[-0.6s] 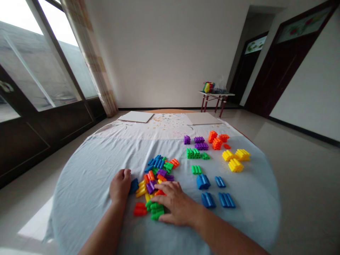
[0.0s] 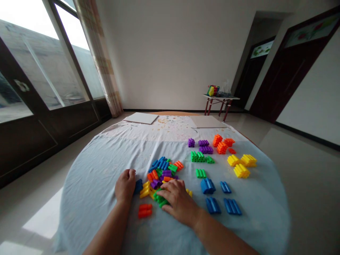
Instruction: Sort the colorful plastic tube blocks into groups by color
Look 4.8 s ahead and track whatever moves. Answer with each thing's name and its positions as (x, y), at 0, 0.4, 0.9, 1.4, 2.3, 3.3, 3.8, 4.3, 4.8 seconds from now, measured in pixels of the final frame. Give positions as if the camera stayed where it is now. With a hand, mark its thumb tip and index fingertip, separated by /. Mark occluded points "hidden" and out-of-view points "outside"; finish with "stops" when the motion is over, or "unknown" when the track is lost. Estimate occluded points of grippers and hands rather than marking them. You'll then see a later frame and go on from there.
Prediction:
small green tube block: (161, 200) (171, 186) (171, 186) (168, 186) (169, 187) (211, 152) (208, 156) stops
right hand: (161, 210)/(156, 193) (168, 191)/(166, 181) (171, 193)/(167, 180) (172, 190)/(169, 184) (170, 196)/(169, 184) (209, 154)/(210, 151) (207, 156)/(210, 155) (211, 160)/(211, 155) (211, 159)/(213, 156)

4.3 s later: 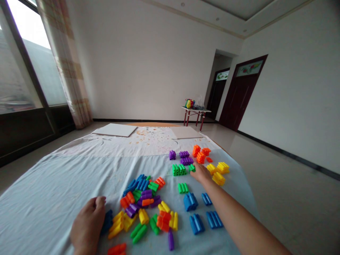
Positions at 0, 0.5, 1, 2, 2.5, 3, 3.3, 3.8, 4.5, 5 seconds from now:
orange tube block: (164, 221) (164, 221) (164, 221) (164, 221) (164, 221) (160, 225) (156, 222) (156, 212) (157, 212) (153, 206)
right hand: (192, 172)/(193, 167) (193, 171)/(194, 168) (193, 170)/(195, 167) (192, 171)/(195, 165) (172, 193)/(168, 186) (162, 232)/(150, 217) (160, 226)/(149, 209) (158, 221)/(153, 204) (163, 216)/(155, 203) (154, 232)/(149, 220)

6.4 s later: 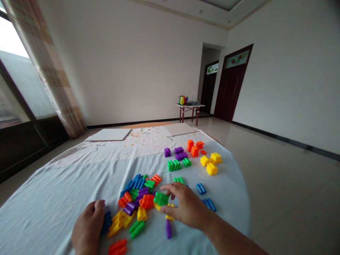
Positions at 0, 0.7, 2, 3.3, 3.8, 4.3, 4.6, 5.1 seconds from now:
wide green tube block: (161, 199) (173, 160) (173, 164) stops
green tube block: (134, 194) (134, 194) (134, 194) (134, 194) (131, 200) (163, 182) (177, 174) (177, 175)
right hand: (162, 211)/(161, 191) (171, 162)/(174, 156) (172, 180)/(176, 173) (133, 195)/(130, 195) (134, 197)/(130, 194) (176, 163)/(174, 161) (181, 171)/(179, 172) (180, 176)/(180, 174)

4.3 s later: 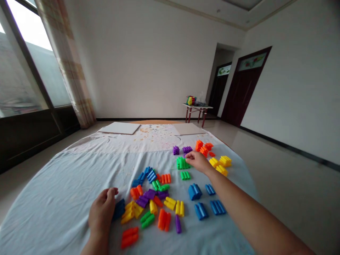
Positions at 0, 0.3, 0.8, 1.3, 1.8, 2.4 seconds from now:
green tube block: (172, 178) (186, 172) stops
green two-tube block: (147, 220) (147, 220) (147, 220) (147, 220) (150, 215) (147, 227)
left hand: (114, 190)/(117, 191) (115, 189)/(117, 192) (115, 190)/(117, 192) (115, 190)/(118, 192) (114, 190)/(118, 192) (121, 185)/(125, 187)
right hand: (186, 161)/(184, 159) (190, 170)/(188, 170) (189, 174)/(189, 172) (154, 209)/(150, 198) (156, 220)/(152, 212) (158, 212)/(153, 209)

